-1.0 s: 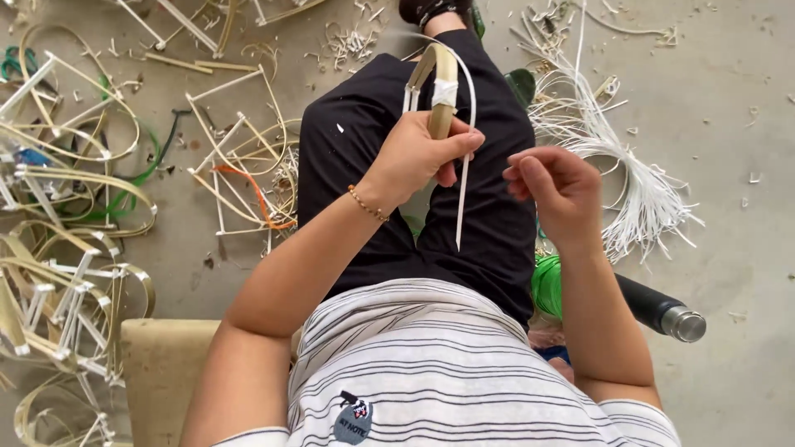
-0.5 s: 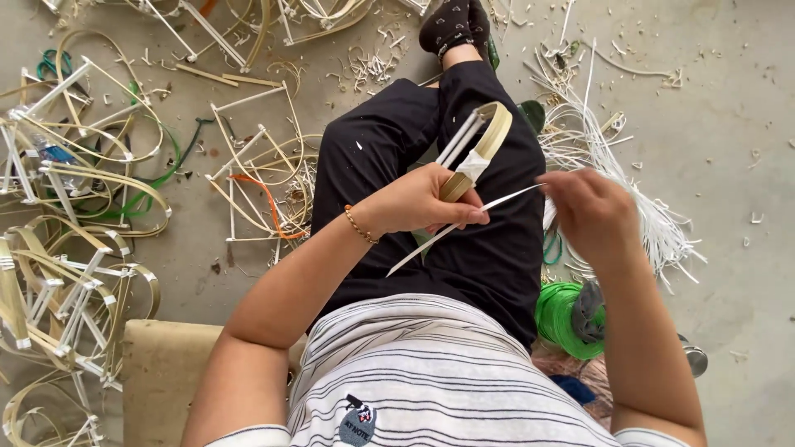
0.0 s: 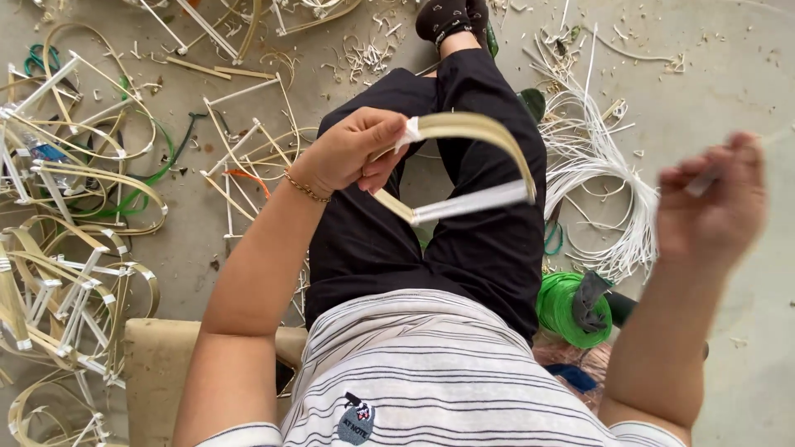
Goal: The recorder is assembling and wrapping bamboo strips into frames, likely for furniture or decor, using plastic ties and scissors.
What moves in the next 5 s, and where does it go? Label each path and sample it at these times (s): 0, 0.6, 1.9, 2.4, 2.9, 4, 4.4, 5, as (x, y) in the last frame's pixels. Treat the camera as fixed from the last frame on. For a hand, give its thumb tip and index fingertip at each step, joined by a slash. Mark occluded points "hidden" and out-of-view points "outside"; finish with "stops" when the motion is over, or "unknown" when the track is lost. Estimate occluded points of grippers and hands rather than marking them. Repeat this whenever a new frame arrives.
curved bamboo frame with white crossbars: (457, 155) (430, 207) (411, 201) (415, 204) (441, 210) (432, 209) (427, 205) (425, 208)
white plastic tie strip: (727, 164) (500, 132) (453, 300) (501, 231) (390, 142) (405, 153) (406, 226) (401, 142)
left hand: (397, 120)/(398, 156) (409, 206)/(402, 218) (406, 209)/(408, 201) (404, 212)/(409, 188) (407, 219)/(410, 197) (407, 224)/(410, 202) (404, 213)/(406, 196) (406, 225)/(407, 199)
right hand: (736, 155)/(724, 159) (457, 170)/(454, 171) (418, 222)/(417, 224) (416, 207)/(420, 205) (420, 204)/(421, 212) (409, 188)/(420, 203) (413, 235)/(403, 231) (398, 182)/(407, 196)

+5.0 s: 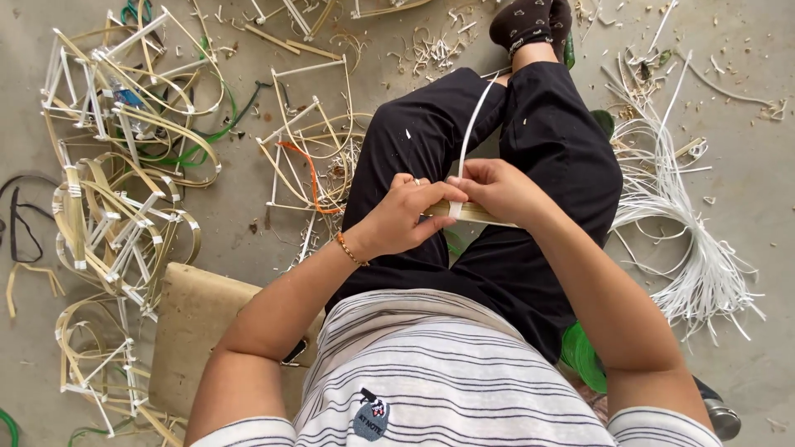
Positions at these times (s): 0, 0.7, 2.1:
white plastic tie strip: (467, 139) (484, 262) (463, 134)
left hand: (452, 226)/(460, 200) (453, 219)/(461, 202) (441, 203)/(470, 191)
right hand: (452, 179)/(456, 195) (461, 240)/(466, 234) (458, 180)/(463, 194)

